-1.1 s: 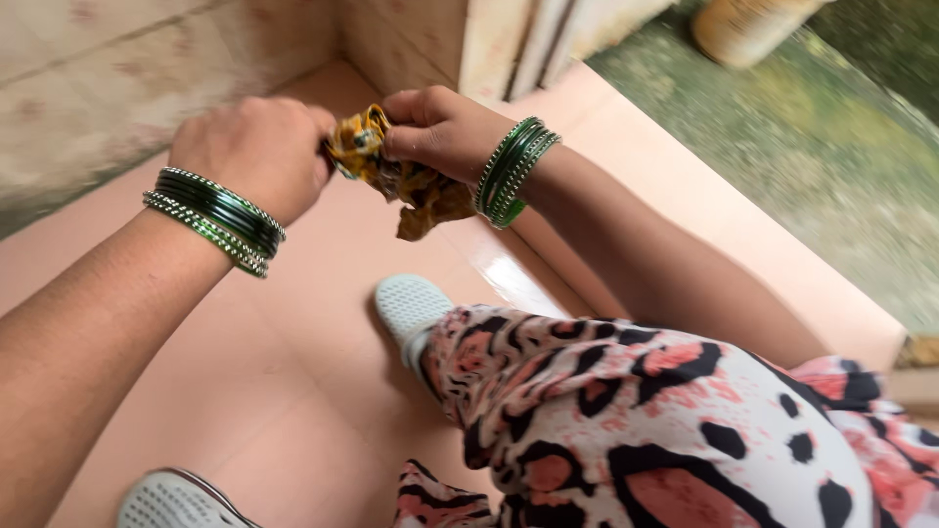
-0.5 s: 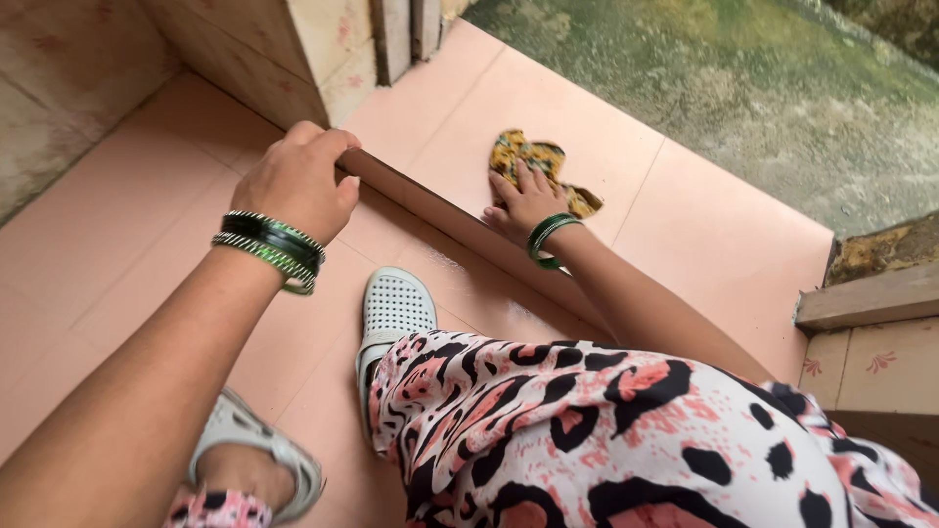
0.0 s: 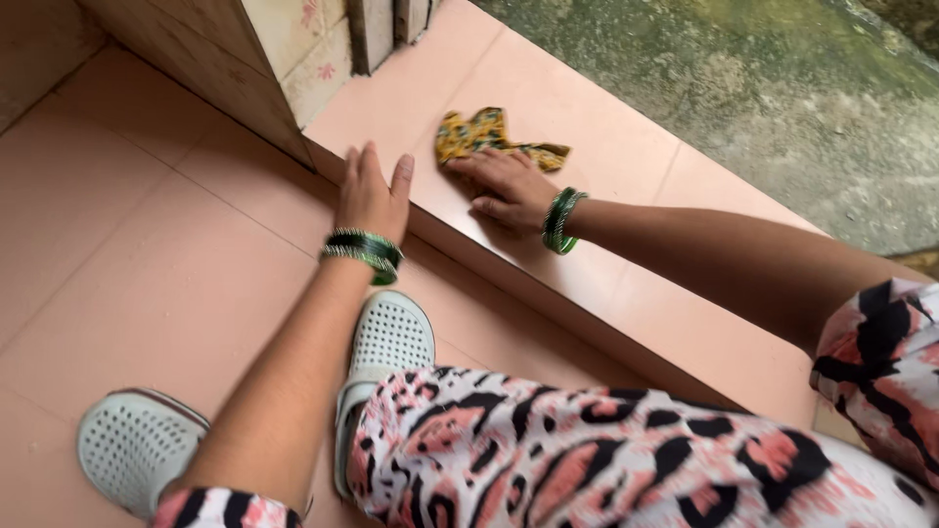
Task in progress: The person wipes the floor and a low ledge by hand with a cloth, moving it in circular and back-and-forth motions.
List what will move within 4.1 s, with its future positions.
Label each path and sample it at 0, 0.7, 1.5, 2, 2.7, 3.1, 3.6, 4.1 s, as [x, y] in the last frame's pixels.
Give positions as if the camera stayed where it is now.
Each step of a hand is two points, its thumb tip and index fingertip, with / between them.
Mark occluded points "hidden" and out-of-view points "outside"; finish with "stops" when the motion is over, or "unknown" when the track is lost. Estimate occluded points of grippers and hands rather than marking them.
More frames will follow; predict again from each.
yellow patterned cloth: [487, 142] [390, 117] [381, 100] [405, 106] [425, 72] [400, 87] [380, 107] [471, 25]
left hand: [410, 164]/[365, 144] [387, 164]/[347, 132] [349, 156]/[328, 118] [364, 133]/[342, 117] [375, 181]/[342, 135] [388, 212]/[343, 134] [348, 185]/[322, 145] [419, 185]/[370, 119]
right hand: [471, 205]/[452, 161] [393, 161]/[369, 122] [362, 156]/[341, 118] [394, 161]/[367, 138] [405, 125]/[387, 110] [403, 147]/[366, 120] [373, 149]/[339, 136] [453, 52]/[453, 23]

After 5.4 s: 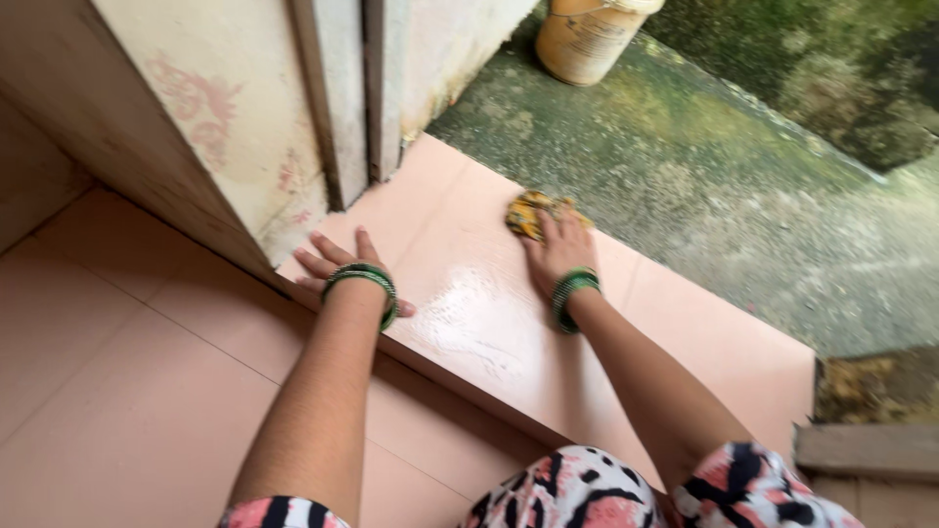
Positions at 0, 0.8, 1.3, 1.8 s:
yellow patterned cloth: [540, 214] [445, 239] [448, 176] [544, 301]
left hand: [416, 315]/[359, 230] [416, 313]/[369, 239] [380, 283]/[362, 242] [470, 303]/[430, 252]
right hand: [526, 239]/[543, 210] [435, 267]/[434, 234] [424, 200]/[438, 183] [545, 341]/[549, 305]

